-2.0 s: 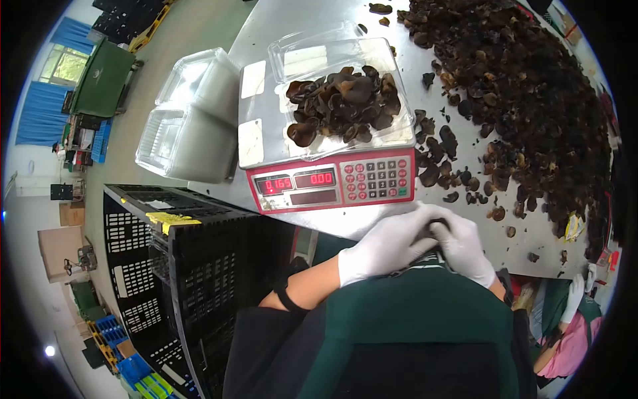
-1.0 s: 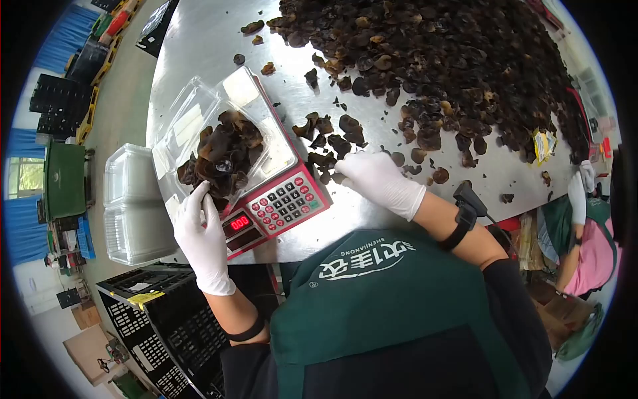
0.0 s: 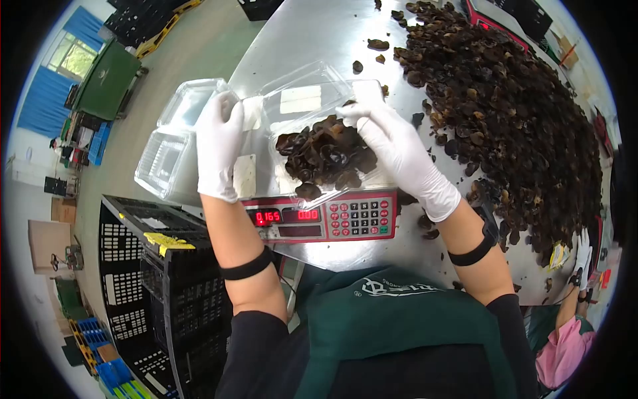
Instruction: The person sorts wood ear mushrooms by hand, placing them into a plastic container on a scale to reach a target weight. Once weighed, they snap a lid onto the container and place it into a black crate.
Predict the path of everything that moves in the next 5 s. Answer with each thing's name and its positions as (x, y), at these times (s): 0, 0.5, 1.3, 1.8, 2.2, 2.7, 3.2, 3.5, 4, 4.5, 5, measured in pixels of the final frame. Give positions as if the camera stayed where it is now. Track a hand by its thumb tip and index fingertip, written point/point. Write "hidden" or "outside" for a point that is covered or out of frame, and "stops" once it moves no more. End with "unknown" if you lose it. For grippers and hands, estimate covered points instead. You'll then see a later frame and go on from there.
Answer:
clear plastic clamshell container: (314, 145) (324, 147) (319, 140) (332, 145) (326, 142) (329, 144) (326, 137) (343, 145) (341, 146) (372, 195) (122, 331)
left hand: (241, 105)/(230, 93) (226, 100)/(213, 89) (254, 105)/(242, 83) (311, 212)/(313, 185) (292, 195)/(273, 164) (283, 185)/(271, 161) (288, 187)/(277, 162) (295, 193)/(283, 165) (299, 187)/(289, 153) (252, 322)/(213, 248) (110, 351)/(106, 323)
right hand: (362, 119)/(348, 112) (402, 170)/(393, 156) (361, 193)/(357, 180) (409, 187)/(404, 178) (387, 146)/(379, 131) (374, 197)/(374, 167) (325, 208)/(323, 171) (404, 189)/(403, 180) (402, 162)/(389, 137) (471, 240)/(435, 171) (353, 253)/(324, 237)

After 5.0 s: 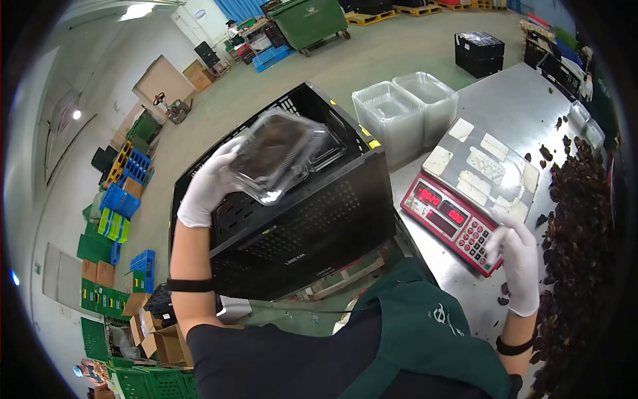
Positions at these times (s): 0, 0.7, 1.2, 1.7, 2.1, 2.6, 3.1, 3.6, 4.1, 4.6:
clear plastic clamshell container: (276, 153) (266, 187) stops
clear plastic clamshell container: hidden hidden (401, 101) (420, 77) (485, 163) (483, 168) stops
handful of wood ear mushrooms: hidden hidden hidden hidden (527, 255) (519, 252) (526, 260) (525, 264) (530, 291) (543, 306)
left hand: (235, 153)/(250, 138) (348, 90)/(353, 77) (408, 105)/(403, 109) (434, 74)/(430, 67) (503, 193)/(514, 182) (530, 241)/(530, 241) (533, 246)/(531, 249) (523, 272)/(525, 266) (535, 293)/(535, 294) (548, 309)/(548, 306)
right hand: (508, 226)/(493, 214) (536, 285)/(527, 277) (506, 355)/(508, 347) (529, 247)/(532, 236) (550, 249)/(546, 242) (527, 267)/(532, 256) (566, 324)/(569, 313) (527, 315)/(533, 307) (540, 360)/(540, 355) (534, 355)/(536, 357)

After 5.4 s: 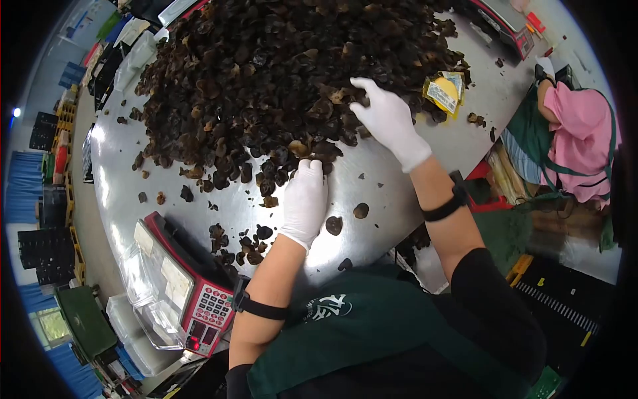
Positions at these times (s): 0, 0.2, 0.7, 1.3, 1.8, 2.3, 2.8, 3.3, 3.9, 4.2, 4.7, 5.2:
clear plastic clamshell container: (150, 294) (150, 294) (150, 294) (150, 294) (145, 314) (150, 303) stops
handful of wood ear mushrooms: (317, 168) (301, 185) (228, 308) (147, 322) (143, 341) (154, 334) (143, 344) hidden hidden hidden hidden hidden
handful of wood ear mushrooms: (344, 105) (320, 99) (299, 154) (148, 265) (145, 317) (155, 316) (153, 310) stops
left hand: (324, 179)/(318, 171) (306, 190)/(301, 183) (221, 305)/(221, 295) (148, 318)/(141, 317) (143, 334)/(129, 332) (158, 340)/(141, 333) (145, 345)/(136, 345) (175, 330)/(163, 325) (171, 324)/(170, 321) (170, 328)/(168, 318) (164, 319)/(162, 324) (139, 328)/(135, 324)
right hand: (352, 108)/(355, 91) (309, 112)/(330, 97) (290, 131)/(273, 168) (129, 261)/(138, 289) (119, 317)/(131, 332) (129, 328)/(139, 314) (133, 336)/(137, 330) (181, 275)/(183, 276) (257, 244)/(252, 244) (278, 227)/(272, 232) (419, 216)/(402, 221) (424, 201)/(421, 196)

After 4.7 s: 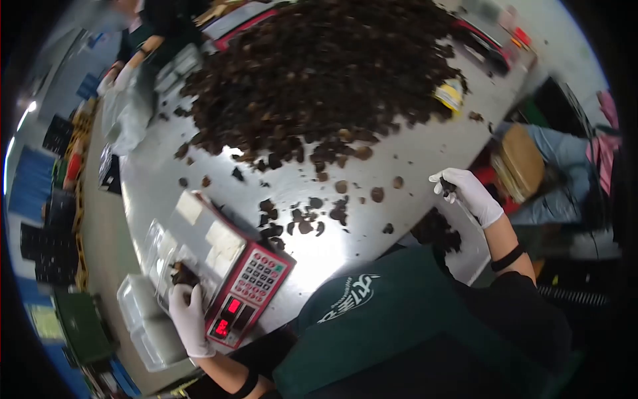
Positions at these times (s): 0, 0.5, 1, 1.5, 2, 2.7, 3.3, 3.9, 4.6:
wood ear mushroom scraps: (299, 217) (299, 217) (299, 217) (310, 218) (329, 207) (350, 224) hidden hidden hidden
left hand: (196, 291)/(193, 297) (164, 297)/(160, 292) (168, 289)/(154, 282) (328, 221)/(292, 200) (337, 208)/(314, 190) (370, 224)/(349, 195) (409, 212)/(398, 179) (326, 259)/(320, 250) (188, 282)/(181, 280)
right hand: (445, 172)/(433, 180) (446, 167)/(443, 166) (418, 182)/(418, 164) (385, 176)/(384, 172) (316, 186)/(306, 178) (350, 194)/(352, 198) (478, 174)/(472, 178) (356, 209)/(341, 207) (326, 219)/(314, 217)

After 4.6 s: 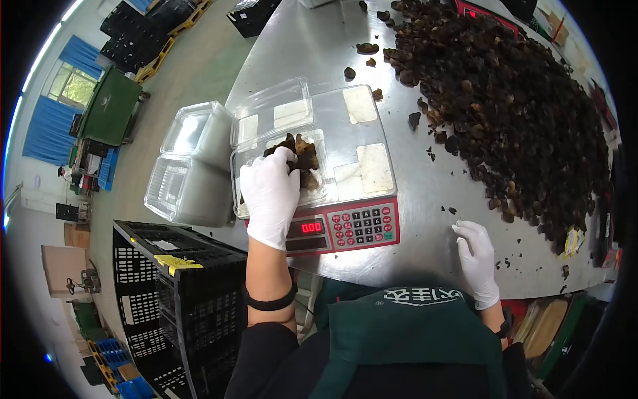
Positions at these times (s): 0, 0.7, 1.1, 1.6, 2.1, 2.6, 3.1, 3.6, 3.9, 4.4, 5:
left hand: (292, 169)/(286, 161) (276, 168)/(278, 149) (268, 171)/(274, 153) (295, 180)/(295, 167) (442, 256)/(460, 249) (438, 248)/(453, 247) (460, 224)/(473, 207) (475, 223)/(487, 192) (449, 236)/(457, 213) (446, 234)/(458, 224) (445, 234)/(458, 221)
right hand: (462, 241)/(458, 230) (464, 232)/(462, 224) (463, 232)/(461, 225) (489, 217)/(496, 202) (490, 158)/(496, 136) (519, 163)/(524, 144) (470, 201)/(473, 166) (484, 209)/(492, 178) (502, 214)/(513, 187) (511, 190)/(518, 171) (497, 180)/(497, 170)

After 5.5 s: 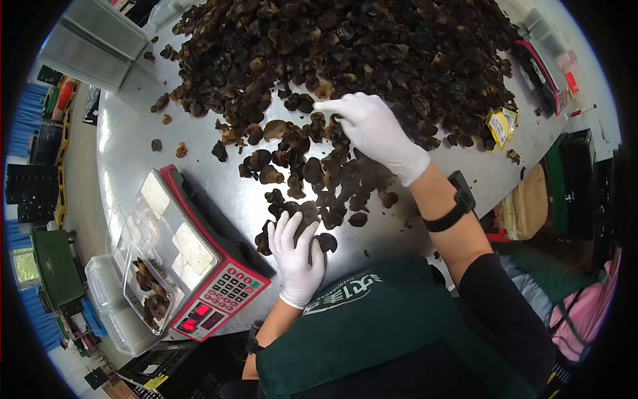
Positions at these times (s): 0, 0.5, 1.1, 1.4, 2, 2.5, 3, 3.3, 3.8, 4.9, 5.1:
handful of wood ear mushrooms: hidden hidden hidden (369, 148) (375, 149) (354, 155) (279, 177) (135, 257) (158, 276) stops
left hand: (312, 242)/(315, 224) (310, 243)/(314, 226) (300, 265)/(293, 246) (302, 265)/(297, 246) (296, 268)/(286, 245) (152, 310)/(140, 301) (145, 320)/(122, 315) (144, 321)/(123, 314) (147, 315)/(126, 306) (176, 316)/(150, 300) (201, 317)/(181, 298)
right hand: (340, 118)/(325, 111) (445, 178)/(451, 179) (326, 197)/(316, 152) (357, 161)/(350, 135) (377, 130)/(371, 124) (337, 175)/(324, 152) (265, 171)/(243, 179) (96, 271)/(108, 271) (111, 276)/(117, 270) (271, 235)/(268, 221) (320, 175)/(320, 157)

